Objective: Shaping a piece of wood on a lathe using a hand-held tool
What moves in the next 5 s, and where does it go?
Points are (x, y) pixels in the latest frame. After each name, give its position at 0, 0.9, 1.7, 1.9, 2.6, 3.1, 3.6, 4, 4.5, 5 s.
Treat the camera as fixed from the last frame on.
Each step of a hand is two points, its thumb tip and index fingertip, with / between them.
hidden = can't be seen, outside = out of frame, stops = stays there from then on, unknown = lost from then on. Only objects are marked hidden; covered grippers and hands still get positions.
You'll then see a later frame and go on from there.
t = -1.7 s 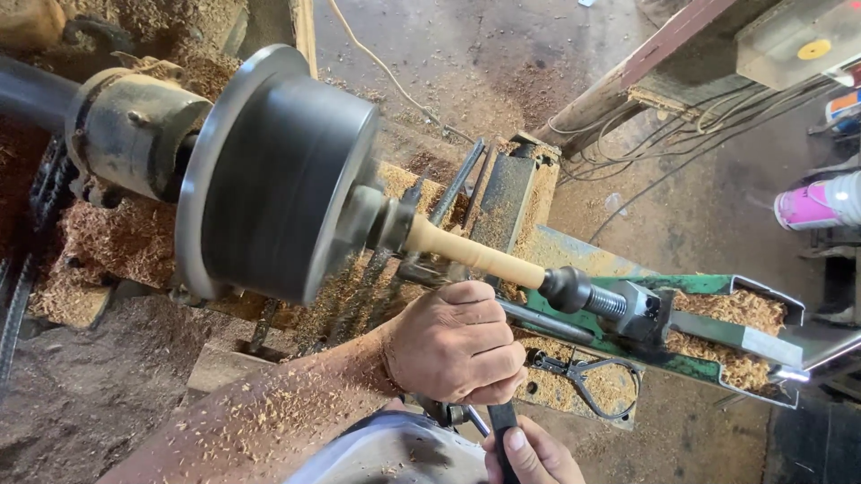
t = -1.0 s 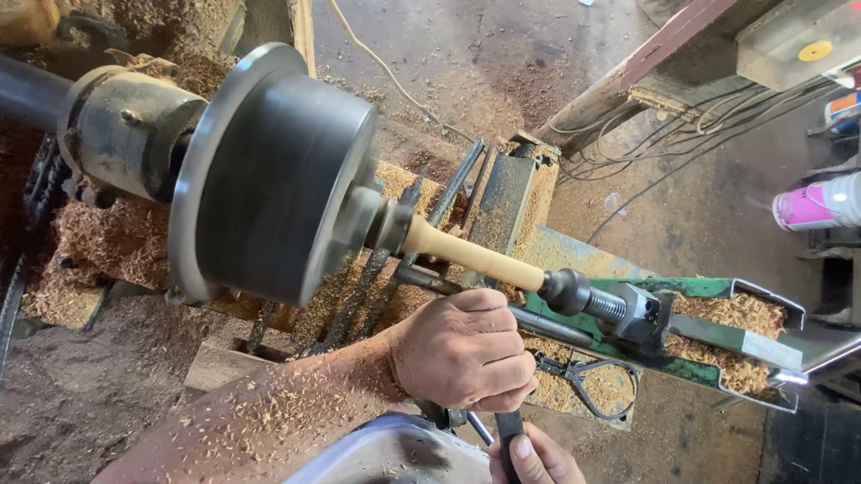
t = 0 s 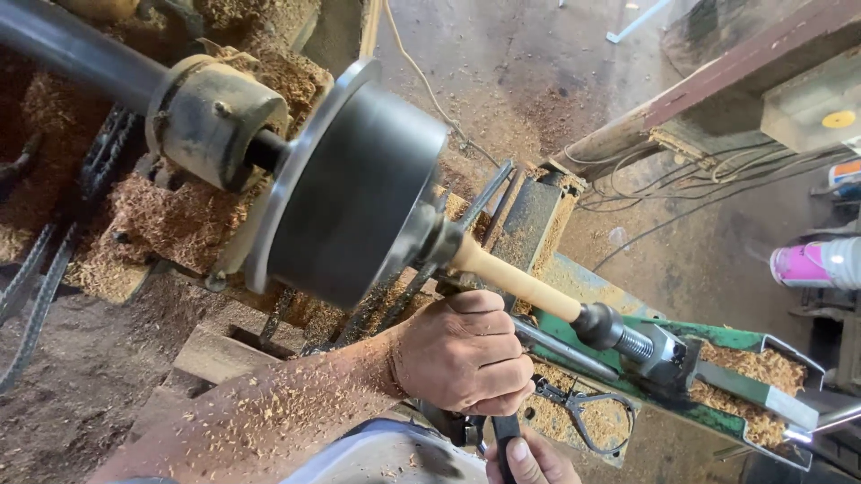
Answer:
flat dark metal turning chisel: (504, 422) (502, 419) (505, 425) (514, 430) (542, 445) (546, 448) (557, 456) (566, 463) stops
left hand: (535, 380)/(517, 367) (527, 375)/(509, 366) (536, 383)/(515, 373) (553, 386)/(529, 381) (600, 416)/(568, 405) (609, 421)/(570, 415) (623, 432)/(586, 424) (633, 436)/(594, 432) (632, 445)/(596, 438) (620, 449)/(593, 438)
right hand: (516, 442)/(490, 451) (514, 437)/(486, 438) (515, 442)/(490, 451) (519, 449)/(493, 460) (537, 467)/(507, 475) (540, 470)/(509, 481) (549, 479)/outside outside outside outside

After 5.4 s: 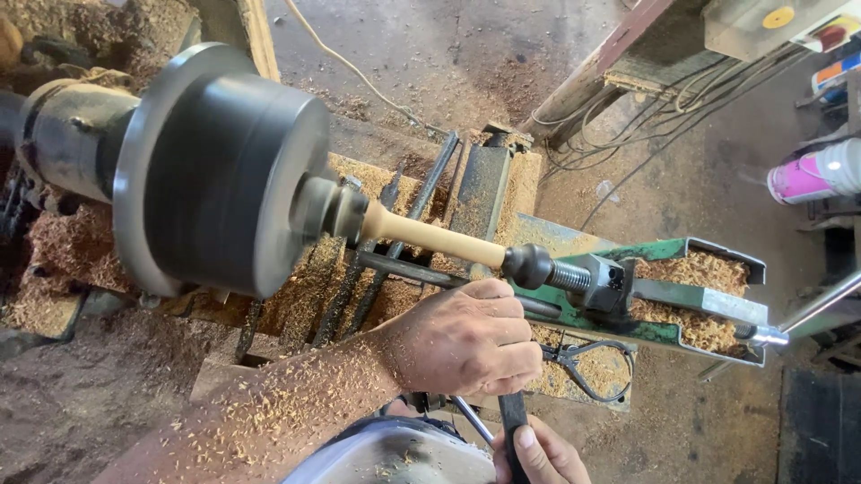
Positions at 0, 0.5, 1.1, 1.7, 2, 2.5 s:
flat dark metal turning chisel: (511, 403) (499, 394) (463, 379) (442, 372) (439, 371) (453, 432)
left hand: (542, 365)/(511, 364) (523, 345)/(493, 355) (466, 327)/(451, 329) (425, 319)/(409, 322) (425, 322)/(409, 322) (410, 444)/(418, 422)
right hand: (519, 431)/(493, 449) (511, 425)/(489, 440) (485, 402)/(466, 423) (474, 399)/(454, 413) (469, 393)/(449, 412) (473, 447)/(476, 436)

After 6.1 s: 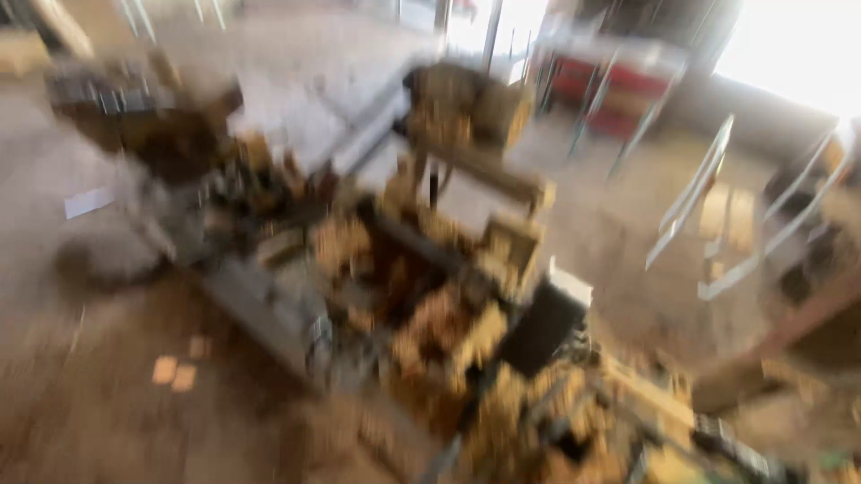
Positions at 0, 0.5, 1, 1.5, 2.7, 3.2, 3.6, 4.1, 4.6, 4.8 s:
flat dark metal turning chisel: hidden outside outside (561, 482) (558, 462) stops

